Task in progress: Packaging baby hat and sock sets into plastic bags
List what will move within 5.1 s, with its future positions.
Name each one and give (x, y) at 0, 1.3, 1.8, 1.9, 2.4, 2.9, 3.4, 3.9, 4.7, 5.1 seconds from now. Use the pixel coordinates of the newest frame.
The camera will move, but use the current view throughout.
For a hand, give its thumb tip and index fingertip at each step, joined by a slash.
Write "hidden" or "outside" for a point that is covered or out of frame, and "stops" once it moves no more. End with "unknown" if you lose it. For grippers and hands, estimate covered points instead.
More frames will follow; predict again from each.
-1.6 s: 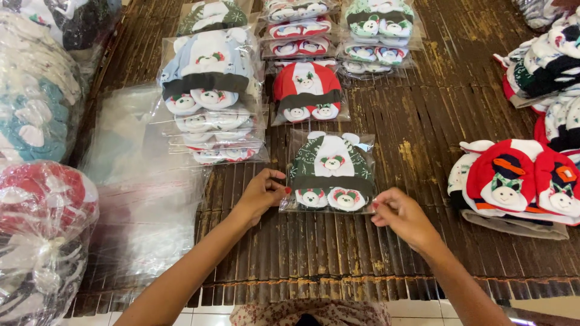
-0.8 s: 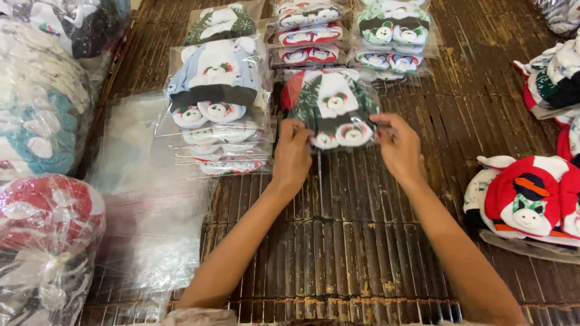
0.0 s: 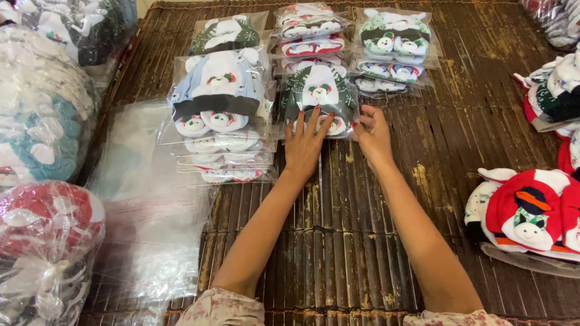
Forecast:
red baby hat with white ears: (542, 208) (542, 208) (542, 208) (542, 208) (542, 208) (541, 207) (516, 182) (340, 215) (337, 211) (337, 210)
red baby sock with white animal face: (529, 217) (529, 217) (529, 217) (529, 217) (542, 189) (556, 204) (557, 167) (333, 210) (323, 208) (323, 205)
red baby sock with white animal face: (572, 220) (572, 220) (572, 220) (572, 220) hidden hidden hidden (361, 223) (367, 209) (396, 202)
left hand: (315, 138)/(331, 115) (306, 148)/(327, 124) (302, 166)/(330, 138) (309, 183)/(333, 155) (320, 214)/(327, 201) (316, 210)/(322, 203) (313, 210)/(323, 199) (320, 210)/(320, 192) (315, 213)/(310, 190) (309, 208)/(306, 190)
right hand: (355, 124)/(363, 107) (364, 151)/(374, 134) (494, 247)/(518, 204) (508, 261)/(529, 208) (567, 214)/(557, 189) (550, 238)/(564, 207) (543, 196)/(568, 194) (373, 209)/(365, 199) (376, 193)/(385, 185) (392, 189)/(402, 173)

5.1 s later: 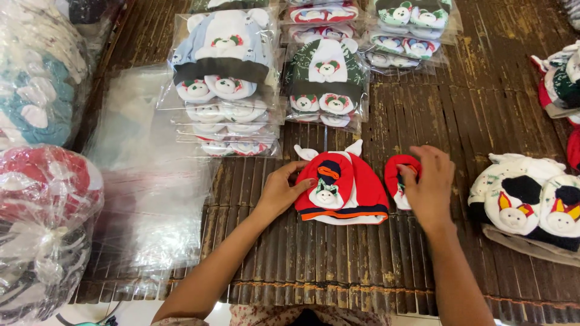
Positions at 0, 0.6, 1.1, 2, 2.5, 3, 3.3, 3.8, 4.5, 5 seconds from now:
red baby hat with white ears: (343, 186) (345, 174) (346, 176) (347, 172) (350, 170) (342, 171) stops
red baby sock with white animal face: (327, 181) (335, 174) (370, 165) (363, 195) (341, 203) (325, 205) (327, 206) (323, 207) (335, 218) (335, 218)
left hand: (314, 184)/(311, 166) (312, 175)/(311, 157) (328, 202)/(332, 189) (324, 187)/(324, 186) (327, 194)/(332, 184) (319, 187)/(320, 181) (323, 193)/(327, 182) (326, 188)/(331, 179) (324, 192)/(329, 192) (317, 192)/(327, 194)
right hand: (397, 168)/(408, 152) (324, 200)/(330, 171) (386, 166)/(380, 161) (365, 206)/(368, 186) (347, 209)/(344, 194) (341, 226)/(335, 203) (333, 222)/(335, 203) (329, 215)/(327, 208) (353, 200)/(349, 195) (375, 197)/(363, 194)

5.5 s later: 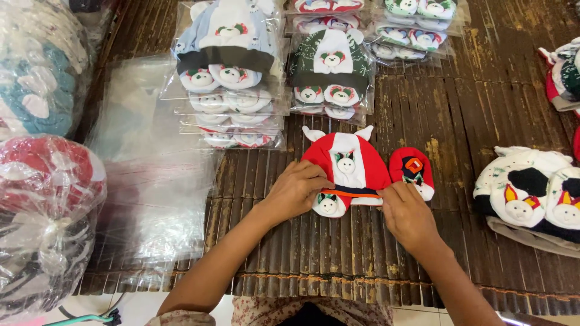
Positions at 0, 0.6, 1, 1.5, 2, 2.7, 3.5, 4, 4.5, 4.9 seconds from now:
red baby sock with white animal face: (330, 203) (330, 203) (330, 203) (330, 203) (330, 203) (330, 203) (330, 203) (330, 203) (330, 203) (351, 214)
red baby sock with white animal face: (412, 172) (409, 169) (423, 166) (365, 200) (365, 200) (370, 201) (374, 202) (373, 205) (373, 205) (367, 207)
left hand: (319, 185)/(329, 188) (344, 190)/(347, 184) (345, 179)/(345, 176) (349, 173)/(358, 168) (355, 191)/(366, 185) (350, 197)/(362, 187) (344, 195)/(360, 191) (344, 195)/(360, 191) (336, 191)/(348, 187) (329, 197)/(335, 192)
right hand: (387, 199)/(380, 195) (404, 197)/(403, 175) (430, 190)/(424, 173) (366, 228)/(362, 207) (362, 214)/(367, 193) (382, 201)/(375, 193) (378, 208)/(376, 202) (379, 211)/(377, 207) (391, 203)/(388, 198) (367, 205)/(371, 198)

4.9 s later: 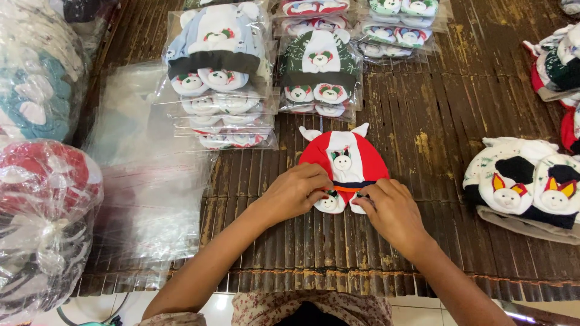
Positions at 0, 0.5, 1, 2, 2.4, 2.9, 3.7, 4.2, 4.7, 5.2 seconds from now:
left hand: (322, 194)/(327, 189) (320, 190)/(328, 193) (321, 189)/(323, 189) (319, 198)/(325, 180) (315, 195)/(321, 187) (304, 189)/(317, 183) (316, 193)/(312, 194) (320, 192)/(330, 184) (355, 195)/(359, 189) (353, 195)/(356, 190)
right hand: (360, 201)/(363, 194) (359, 207)/(361, 204) (351, 197)/(348, 192) (339, 202)/(333, 188) (343, 196)/(334, 178) (340, 193)/(333, 175) (363, 186)/(357, 171) (380, 196)/(376, 190) (371, 201)/(379, 192) (373, 203)/(371, 200)

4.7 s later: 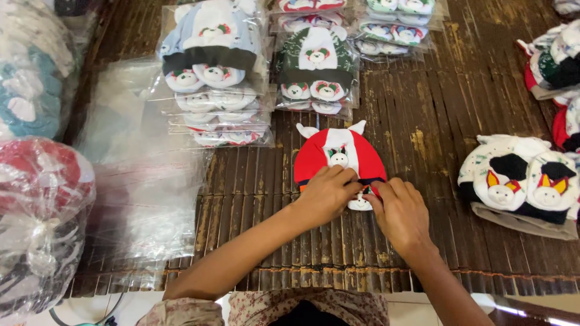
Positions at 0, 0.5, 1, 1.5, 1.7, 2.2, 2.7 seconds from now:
left hand: (353, 193)/(357, 188) (350, 193)/(353, 188) (349, 195)/(357, 191) (346, 182)/(358, 177) (334, 171)/(342, 165) (334, 183)/(330, 176) (209, 177)/(220, 171)
right hand: (368, 199)/(376, 190) (370, 201)/(369, 198) (385, 195)/(380, 189) (391, 196)/(387, 195) (389, 195)/(384, 192) (361, 193)/(356, 186) (361, 197)/(354, 189)

